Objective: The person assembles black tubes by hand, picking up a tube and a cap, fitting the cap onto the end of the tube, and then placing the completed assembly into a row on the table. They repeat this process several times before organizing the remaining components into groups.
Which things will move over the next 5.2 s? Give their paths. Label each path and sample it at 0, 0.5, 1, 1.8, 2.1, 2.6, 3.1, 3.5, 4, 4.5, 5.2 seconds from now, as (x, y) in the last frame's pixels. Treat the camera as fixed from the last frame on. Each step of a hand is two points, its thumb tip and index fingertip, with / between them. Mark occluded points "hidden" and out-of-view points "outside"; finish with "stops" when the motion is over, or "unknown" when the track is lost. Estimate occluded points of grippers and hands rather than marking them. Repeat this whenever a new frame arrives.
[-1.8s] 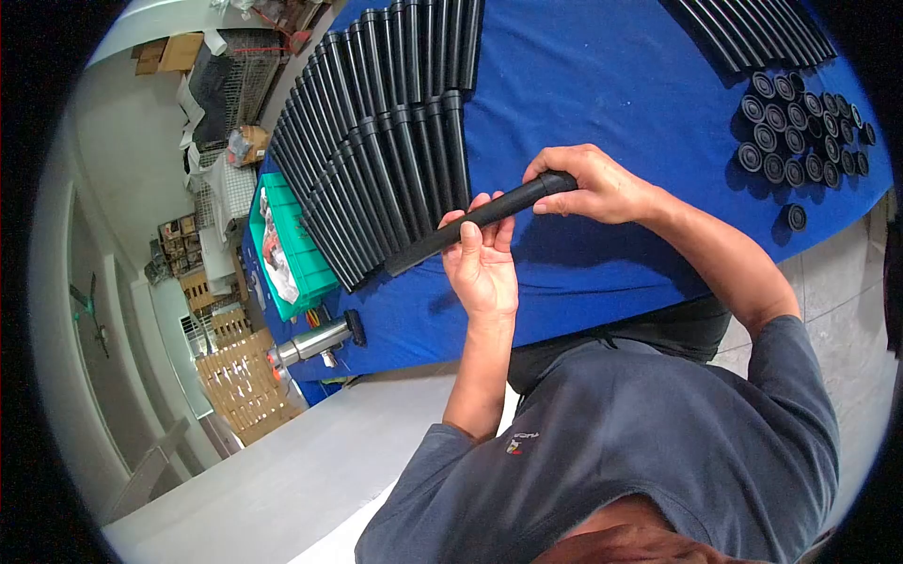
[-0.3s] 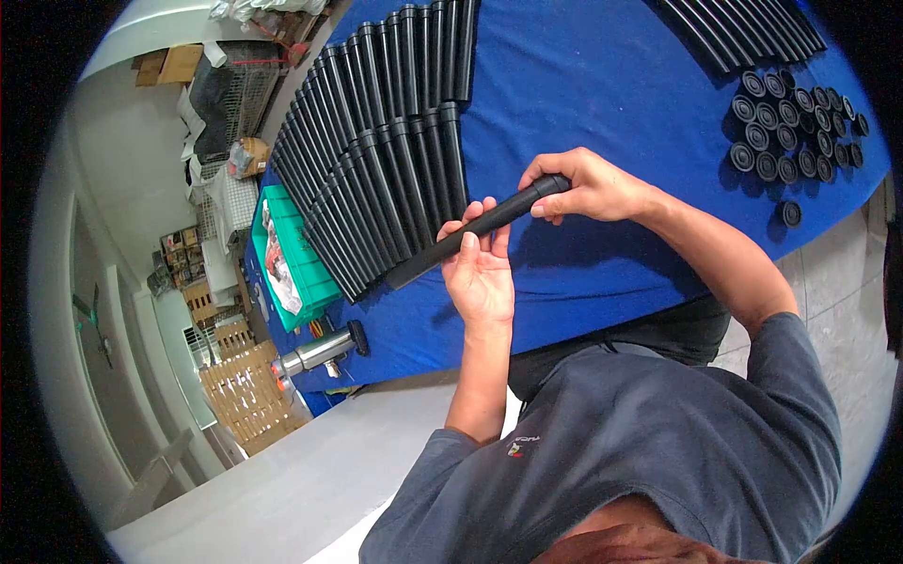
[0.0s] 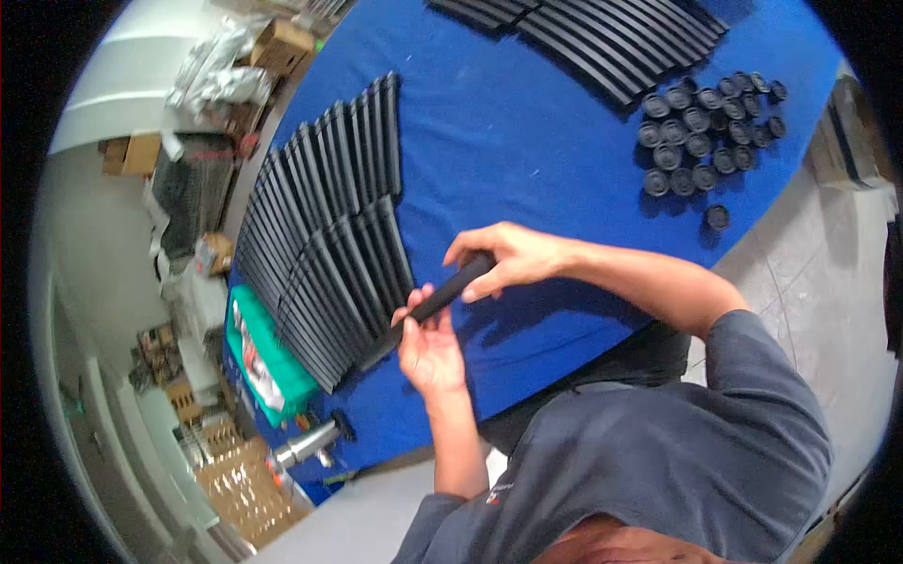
black tube with cap: (427, 306) (429, 311) (436, 309) (414, 322) (413, 326) (408, 327) (412, 325) (415, 325) (408, 333) (404, 335) (411, 331)
right hand: (467, 295)/(454, 270) (469, 289)/(463, 278) (469, 296)/(463, 280) (465, 295)/(460, 281) (468, 294)/(468, 285) (468, 291)/(462, 277) stops

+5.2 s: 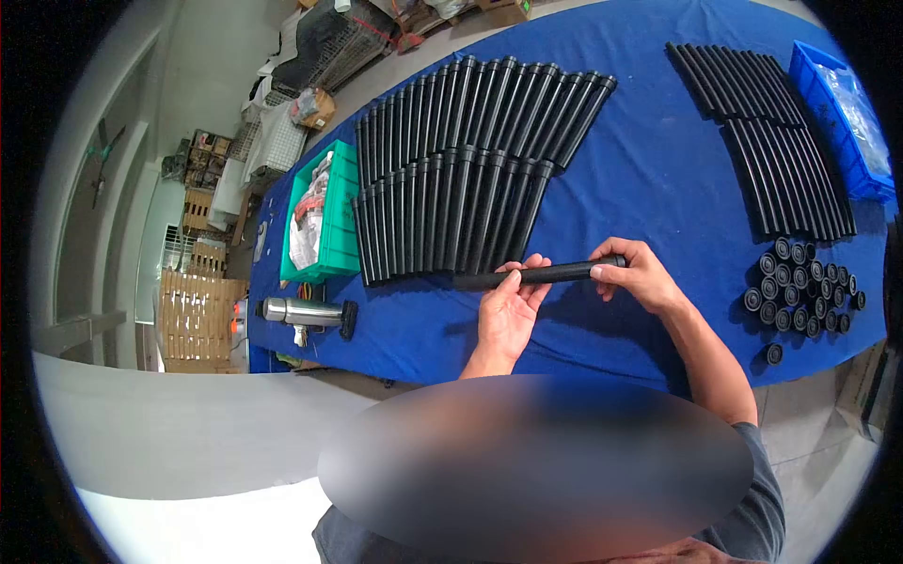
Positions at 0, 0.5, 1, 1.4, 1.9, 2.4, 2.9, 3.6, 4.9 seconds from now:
black tube with cap: (540, 275) (545, 272) (585, 307) (566, 280) (498, 224) stops
left hand: (513, 274)/(518, 264) (504, 276)/(509, 266) (560, 319)/(555, 288) (568, 297)/(573, 254) (510, 217)/(506, 183) (512, 215)/(508, 182) (520, 214)/(512, 184) (610, 217)/(615, 192) unknown
right hand: (593, 273)/(591, 262) (599, 262)/(599, 256) (615, 262)/(619, 259) (612, 241)/(607, 225) (614, 237)/(607, 231) (611, 239)/(606, 235) (612, 238)/(605, 240) (626, 222)/(626, 241) (741, 203)/(763, 181)

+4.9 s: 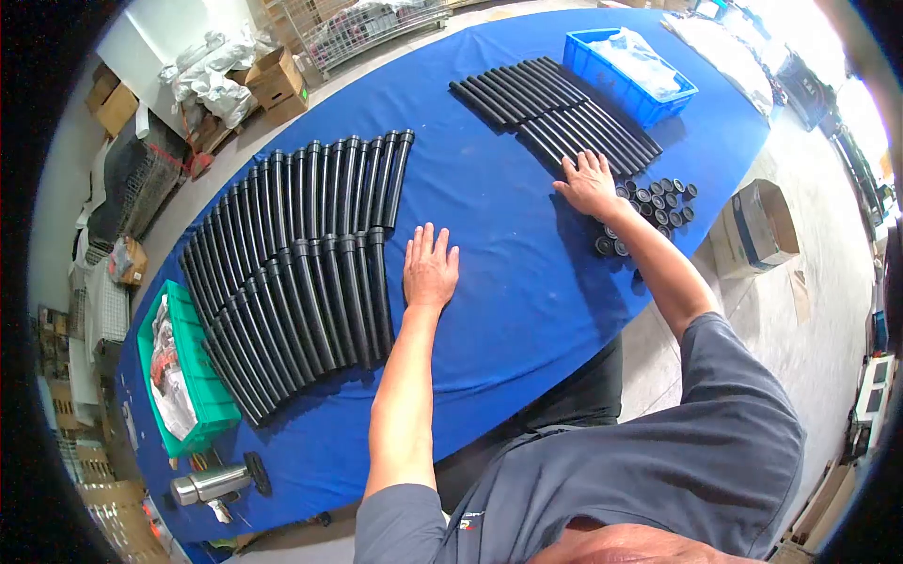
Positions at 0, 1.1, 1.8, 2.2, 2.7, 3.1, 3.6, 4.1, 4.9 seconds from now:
plain black tube: (547, 155) (538, 157) (515, 194) (475, 250) (479, 253) (451, 312) stops
pair of plain black tubes: (563, 149) (554, 151) (529, 181) (477, 232) (485, 229) (466, 292) stops
bunch of three black tubes: (487, 100) (487, 100) (487, 100) (487, 100) (487, 100) (487, 100) (483, 103) (479, 105) (456, 114)
right hand: (556, 184)/(567, 157) (540, 172)/(555, 145) (520, 202)/(516, 165) (471, 256)/(458, 220) (471, 251)/(468, 206) (442, 308)/(447, 261) (488, 148)/(488, 114) (480, 143)/(481, 117) (454, 135)/(445, 112)

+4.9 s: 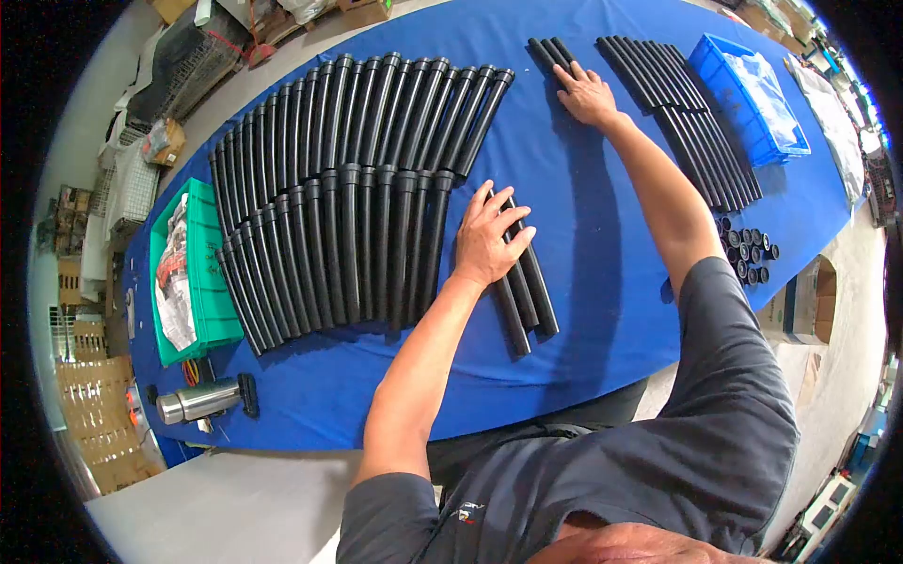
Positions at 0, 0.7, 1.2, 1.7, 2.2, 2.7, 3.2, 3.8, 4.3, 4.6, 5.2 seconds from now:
plain black tube: (505, 293) (506, 291) (511, 295) (539, 289) (543, 279) (550, 253) (549, 258) (553, 252) (535, 256) (521, 253) (516, 254)
pair of plain black tubes: (525, 275) (529, 272) (537, 264) (562, 269) (561, 269) (568, 243) stops
bunch of three black tubes: (563, 69) (583, 167) (580, 254) (598, 260) (599, 266) (602, 238) (607, 240) stops
round black cap: (707, 319) (707, 319) (707, 319) (707, 319) (707, 319) (707, 319) (707, 319) (707, 319) (707, 319) (702, 321) (661, 308)
left hand: (530, 232)/(525, 211) (529, 231)/(523, 209) (542, 224)/(535, 189) (567, 205)/(557, 170) (565, 352)/(574, 296) (584, 321)/(584, 271) (578, 331)/(577, 284) (583, 323)/(577, 277) (546, 290)/(529, 261) (539, 291)/(534, 269) (536, 286)/(529, 268)
right hand: (559, 92)/(555, 64) (584, 213)/(585, 175) (573, 306)/(581, 270) (589, 317)/(616, 270) (578, 346)/(602, 280) (592, 317)/(603, 263) (599, 317)/(617, 263) (601, 316)/(625, 265) (686, 333)/(720, 321) (687, 325)/(707, 314) (653, 337)/(680, 316)

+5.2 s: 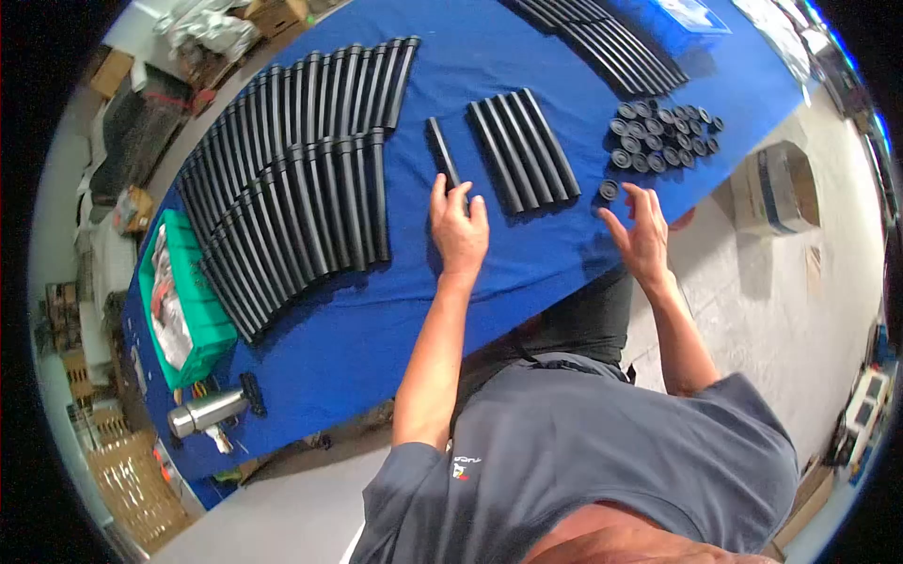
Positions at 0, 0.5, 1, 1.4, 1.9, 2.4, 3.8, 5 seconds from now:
plain black tube: (449, 173) (459, 226) (447, 300) (446, 273) (438, 274) (433, 275) (433, 281) (425, 282)
left hand: (476, 198)/(464, 183) (474, 230)/(468, 208) (450, 301)/(426, 287) (431, 290)/(428, 287) (435, 298)/(431, 321) (423, 304)/(418, 331) (427, 299)/(436, 321) (478, 360)/(504, 345)
right hand: (604, 213)/(624, 184) (528, 253)/(519, 237) (478, 290)/(452, 283) (482, 289)/(453, 264) (478, 271)/(455, 259) (477, 273)/(455, 258) (473, 286)/(465, 267) (501, 339)/(486, 352)

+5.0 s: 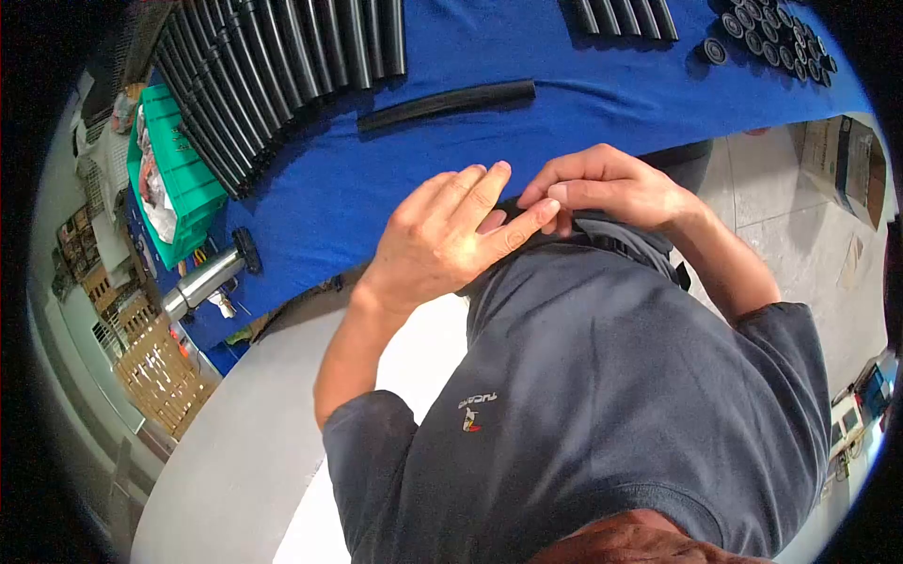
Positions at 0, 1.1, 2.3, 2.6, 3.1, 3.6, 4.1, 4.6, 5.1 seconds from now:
left hand: (512, 218)/(554, 205) (527, 251)/(551, 231) (537, 229)/(537, 222) (533, 235)/(539, 223) (541, 229)/(547, 217) stops
right hand: (551, 195)/(525, 208) (557, 258)/(540, 263) (559, 237)/(542, 244) (561, 235)/(547, 244) (563, 228)/(546, 237) (562, 225)/(545, 239) stops

